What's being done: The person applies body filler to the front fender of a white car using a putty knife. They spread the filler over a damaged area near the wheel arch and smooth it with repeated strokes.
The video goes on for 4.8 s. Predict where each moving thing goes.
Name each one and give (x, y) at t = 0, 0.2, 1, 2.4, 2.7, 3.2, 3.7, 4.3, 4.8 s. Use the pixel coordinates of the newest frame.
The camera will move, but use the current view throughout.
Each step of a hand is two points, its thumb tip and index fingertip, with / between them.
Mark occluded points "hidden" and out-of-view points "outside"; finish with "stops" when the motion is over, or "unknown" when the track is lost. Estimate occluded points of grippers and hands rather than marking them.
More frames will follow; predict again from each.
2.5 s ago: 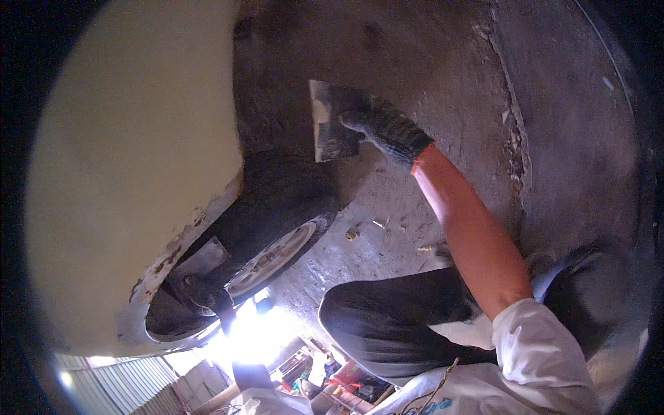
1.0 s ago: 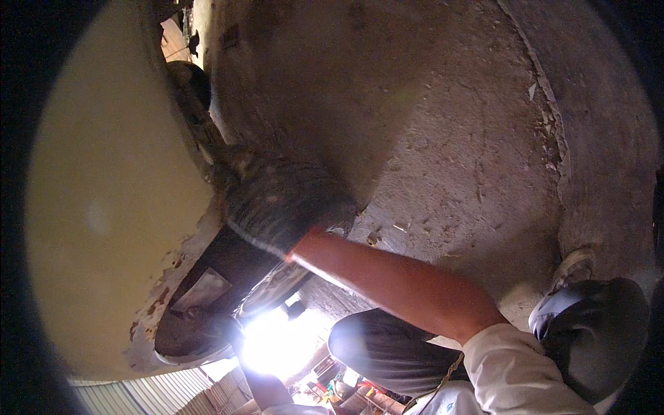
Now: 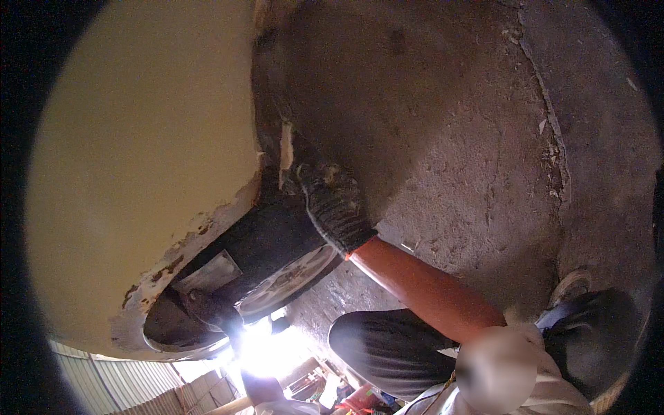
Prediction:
wide dark putty knife: (292, 158) (307, 155) (327, 229) (297, 142) (259, 171) (199, 202) (207, 229) (168, 241) (193, 331)
silver metal putty scraper: (209, 276) (207, 284) (237, 258) (211, 269) (214, 265) (216, 267) (216, 271) (219, 269) (220, 309)
left hand: (228, 308)/(220, 292) (233, 304)/(224, 286) (235, 297)/(214, 272) (217, 283)/(197, 288) (214, 288)/(194, 282) (216, 290)/(197, 281) (211, 292)/(206, 281) (230, 296)/(207, 274) (218, 315)/(212, 306)
right hand: (312, 193)/(301, 166) (335, 172)/(325, 148) (342, 239)/(335, 216) (304, 156)/(314, 120) (259, 202)/(249, 175) (241, 260)/(212, 250) (231, 241)/(195, 233) (200, 256)/(171, 251) (212, 348)/(205, 341)

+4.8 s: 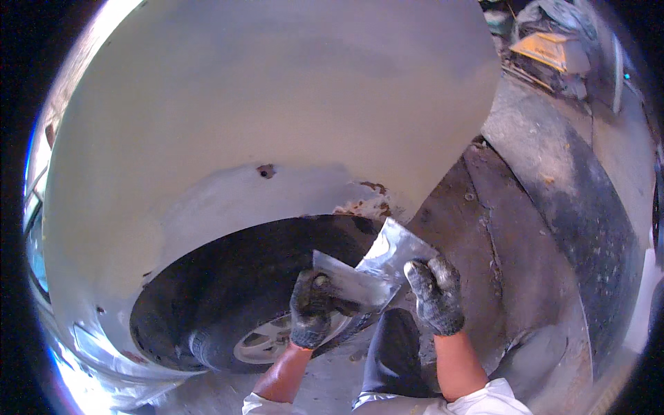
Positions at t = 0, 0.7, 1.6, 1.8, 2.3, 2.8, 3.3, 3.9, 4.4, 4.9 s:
wide dark putty knife: (396, 254) (359, 269) (293, 186) (293, 200) (246, 217) (209, 213) (207, 205) (189, 250) (183, 251) (220, 231)
silver metal putty scraper: (348, 282) (304, 282) (255, 267) (258, 267) (259, 265) (260, 265) (267, 262) hidden hidden hidden
left hand: (323, 293)/(322, 282) (293, 305)/(287, 293) (252, 294)/(226, 273) (258, 297)/(231, 274) (262, 290)/(235, 271) (264, 289)/(242, 273) (273, 288)/(239, 265) (275, 283)/(241, 261) (279, 280)/(265, 265) (267, 288)/(242, 266)
right hand: (407, 274)/(405, 265) (372, 271)/(381, 262) (314, 219)/(286, 191) (313, 227)/(277, 199) (278, 240)/(237, 218) (233, 254)/(195, 224) (237, 241)/(194, 213) (206, 283)/(170, 261) (200, 294)/(162, 269) (234, 272)/(200, 245)

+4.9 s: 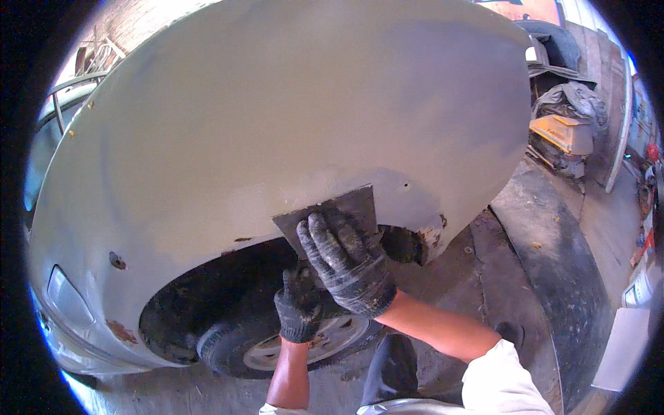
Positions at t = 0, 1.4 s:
wide dark putty knife: (327, 221) (368, 232)
right hand: (321, 264)/(304, 228) (381, 253)/(359, 228)

